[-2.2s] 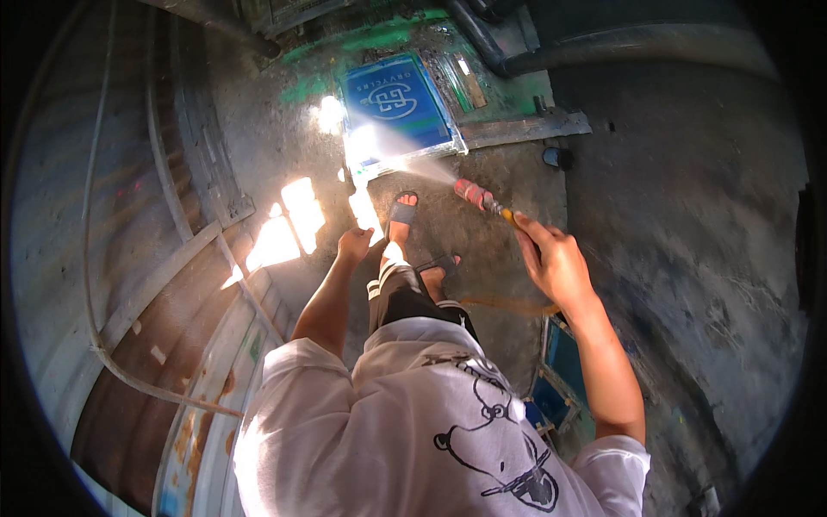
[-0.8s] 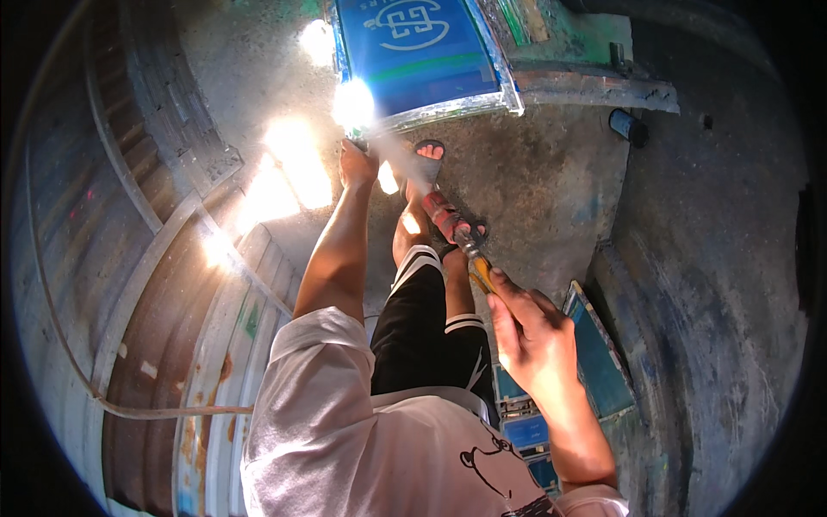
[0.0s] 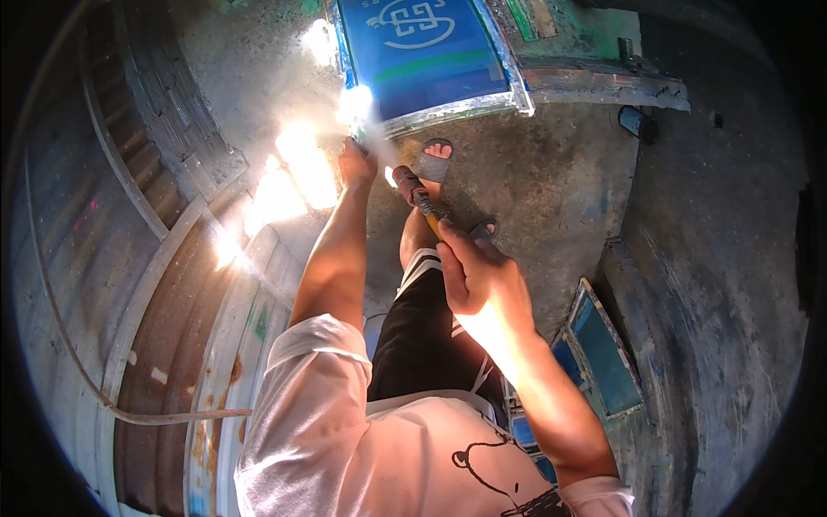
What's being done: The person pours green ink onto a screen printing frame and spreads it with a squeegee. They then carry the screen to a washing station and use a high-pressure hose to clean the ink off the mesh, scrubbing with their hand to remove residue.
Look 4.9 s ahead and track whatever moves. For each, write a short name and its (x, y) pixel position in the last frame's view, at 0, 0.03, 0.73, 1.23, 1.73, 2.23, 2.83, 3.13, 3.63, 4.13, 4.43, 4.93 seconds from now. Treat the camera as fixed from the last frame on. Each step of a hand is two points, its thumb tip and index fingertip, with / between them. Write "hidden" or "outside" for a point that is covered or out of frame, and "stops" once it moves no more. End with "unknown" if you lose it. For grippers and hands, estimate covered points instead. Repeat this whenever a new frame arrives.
blue screen printing frame: (424, 49) (424, 49) (424, 49) (424, 49) (424, 49) (424, 49) (434, 37) (424, 25) (421, 45) (419, 52) (439, 45) (441, 43)
yellow hose with red spray nozzle: (417, 194) (417, 193) (435, 165) (450, 140) (459, 140) (447, 174) (457, 162) (524, 161) (508, 176) (542, 180) (588, 166) (585, 152)
left hand: (373, 146)/(360, 146) (373, 146)/(359, 146) (382, 148)/(353, 134) (406, 141)/(391, 117) (394, 141)/(384, 118) (364, 131)/(334, 127) (370, 116)/(372, 121) (378, 104)/(375, 108) (402, 124)/(393, 135) (388, 127)/(376, 140) (389, 116)/(378, 135) (395, 111)/(388, 119)
right hand: (449, 253)/(448, 227) (446, 252)/(445, 227) (473, 226)/(471, 202) (487, 216)/(490, 190) (492, 216)/(493, 189) (484, 239)/(484, 216) (495, 234)/(496, 210) (560, 239)/(562, 218) (553, 248)/(554, 222) (573, 231)/(571, 210) (600, 211)/(600, 194) (592, 199)/(594, 188)

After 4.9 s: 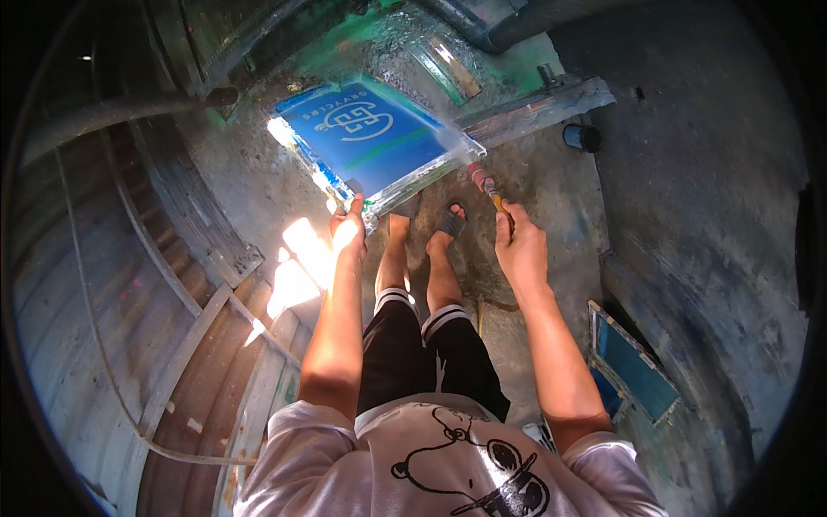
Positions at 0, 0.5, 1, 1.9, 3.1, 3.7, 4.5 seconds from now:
blue screen printing frame: (371, 138) (349, 125) (337, 120) (388, 139) (392, 133) (400, 135) (412, 134)
yellow hose with red spray nozzle: (486, 182) (461, 154) (433, 143) (473, 186) (427, 154) (412, 154) (398, 154)
left hand: (356, 195)/(355, 202) (372, 197)/(373, 203) (372, 194)/(369, 194) (342, 191)/(351, 191) (355, 208)/(361, 201) stops
right hand: (502, 215)/(505, 207) (481, 182)/(485, 175) (453, 171)/(458, 164) (490, 231)/(493, 217) (436, 189)/(439, 165) (416, 181)/(419, 156) (404, 178)/(407, 161)

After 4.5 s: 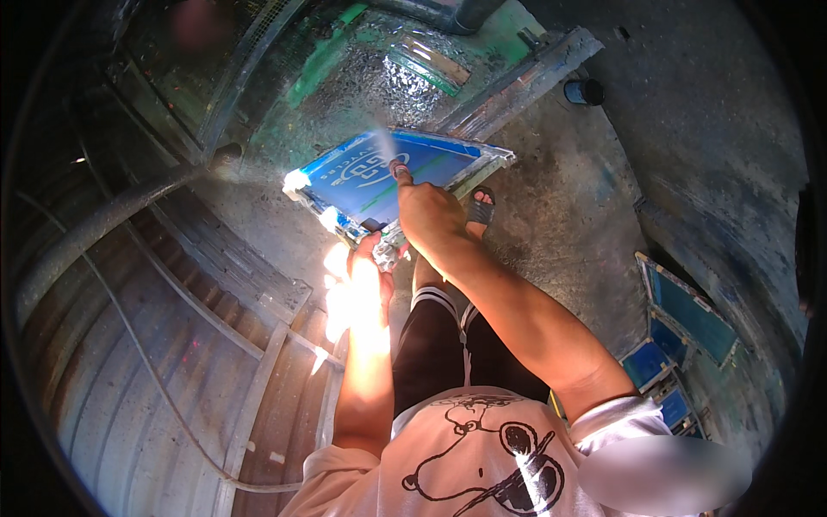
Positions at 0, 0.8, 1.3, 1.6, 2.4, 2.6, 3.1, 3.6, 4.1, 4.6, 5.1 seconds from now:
blue screen printing frame: (388, 181) (392, 177) (391, 179) (388, 180) (376, 181) (372, 177) (361, 180) (366, 177) stops
yellow hose with red spray nozzle: (402, 173) (448, 165) (454, 166) (444, 174) (214, 153) (203, 160) (216, 160) (219, 155) (238, 142) (256, 126) (280, 113)
left hand: (374, 233)/(379, 230) (373, 234)/(380, 232) (371, 233)/(378, 225) (372, 236)/(379, 232) (394, 232)/(381, 224) (395, 229)/(383, 220) (404, 241)/(401, 236) (412, 241)/(406, 236) (408, 241)/(403, 233) (408, 234)/(390, 226) (403, 235)/(389, 230)
right hand: (413, 194)/(413, 176) (465, 188)/(465, 173) (470, 185)/(471, 178) (463, 195)/(463, 189) (209, 116)/(214, 101) (200, 127)/(201, 111) (210, 141)/(207, 124) (220, 142)/(212, 122) (246, 134)/(235, 110) (265, 125)/(257, 99) (288, 113)/(283, 87)

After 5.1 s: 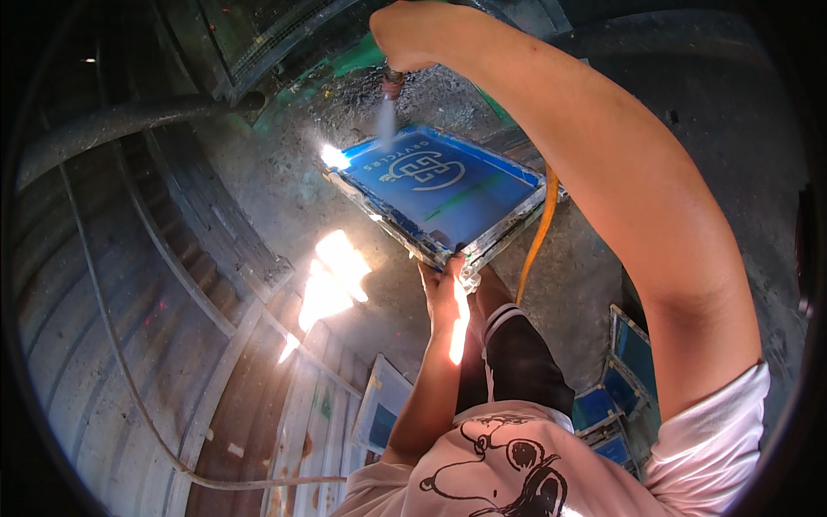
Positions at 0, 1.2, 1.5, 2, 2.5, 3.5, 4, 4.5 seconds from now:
yellow hose with red spray nozzle: (393, 80) (413, 100) (415, 101) (430, 100) (432, 98) (495, 191) (486, 188) (479, 179)
right hand: (406, 85)/(406, 54) (419, 68)/(412, 74) (432, 81)/(421, 80) (445, 83)/(428, 73) (445, 77)/(434, 77) (517, 229)/(509, 202) (506, 217)/(497, 188) (504, 209)/(492, 184)

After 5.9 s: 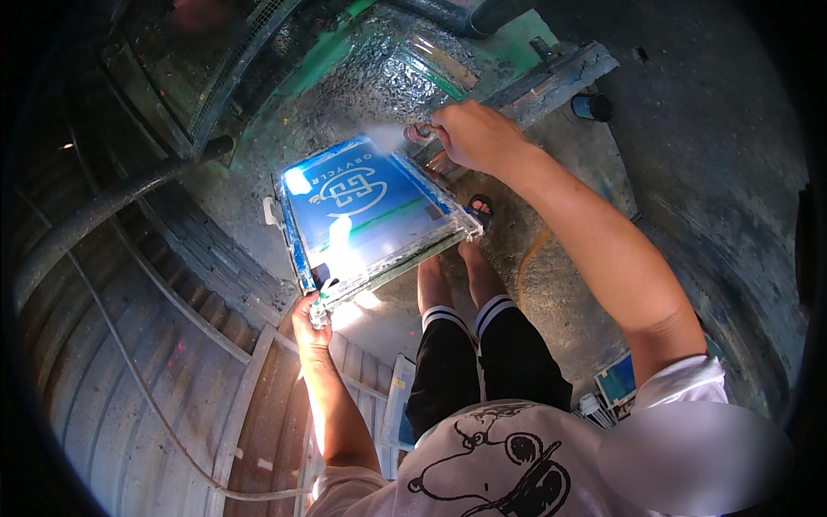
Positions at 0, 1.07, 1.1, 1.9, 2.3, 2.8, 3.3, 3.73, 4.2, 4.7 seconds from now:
blue screen printing frame: (366, 215) (362, 210) (363, 211) (363, 209) (361, 209) (361, 208) (360, 208) (359, 207) (354, 208) (370, 157)
yellow hose with red spray nozzle: (421, 132) (423, 141) (423, 140) (452, 192) (462, 227) (456, 218) (391, 236) (374, 262) (452, 214) (631, 198)
left hand: (313, 295)/(316, 291) (306, 287)/(310, 284) (306, 287)/(310, 284) (306, 285)/(309, 279) (303, 282)/(307, 277) (305, 285)/(309, 277) (305, 282)/(310, 275) (305, 283)/(304, 268) (293, 276)/(298, 271) (320, 254)/(324, 238)
right hand: (448, 134)/(443, 131) (445, 144)/(444, 144) (443, 142)/(442, 142) (485, 204)/(482, 197) (490, 255)/(484, 243) (474, 248)/(470, 239) (426, 272)/(419, 257) (421, 292)/(409, 271) (496, 247)/(493, 230) (667, 256)/(666, 242)

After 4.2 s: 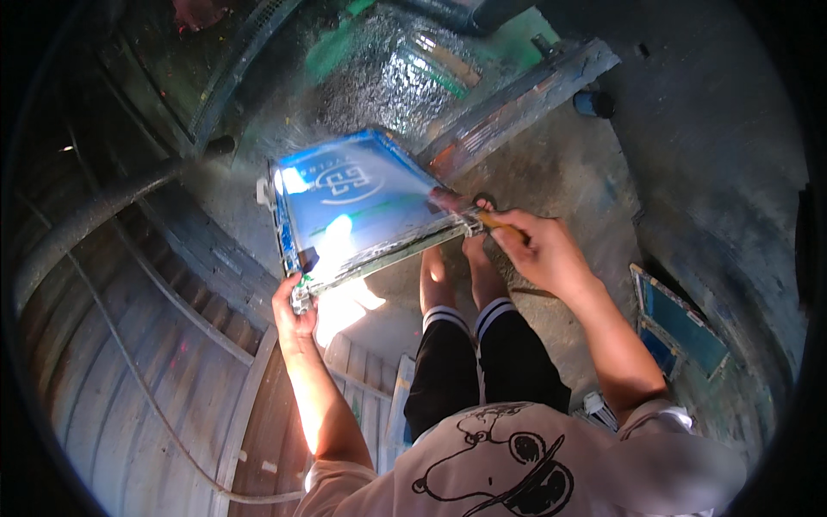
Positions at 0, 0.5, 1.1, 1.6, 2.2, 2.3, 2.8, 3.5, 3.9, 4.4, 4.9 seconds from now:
blue screen printing frame: (358, 204) (373, 152) (394, 140) (400, 138) (391, 139) (387, 145) stops
yellow hose with red spray nozzle: (457, 204) (636, 186) (658, 207) (637, 318) (565, 462) (553, 467) (569, 438) (537, 436) (506, 465) (511, 449) (508, 429)
brown scrubbing pad: hidden hidden hidden hidden (204, 4) (204, 4) outside outside outside outside (388, 143)
left hand: (297, 273)/(302, 268) (323, 250)/(327, 234) (389, 231)/(388, 229) (399, 214)/(383, 211) (413, 187)/(410, 182) (412, 189)/(409, 183) (406, 184)/(398, 181) (238, 9)/(228, 7) outside/(228, 4) (240, 8)/(235, 9) (407, 174)/(406, 156)
right hand: (502, 237)/(498, 220) (674, 243)/(673, 229) (686, 274)/(686, 256) (666, 366)/(669, 354) (573, 514)/(583, 505) outside/(569, 511) (580, 491)/(589, 482) (517, 455)/(529, 452) (503, 472)/(515, 470) outside/(524, 516) (533, 479)/(541, 474)

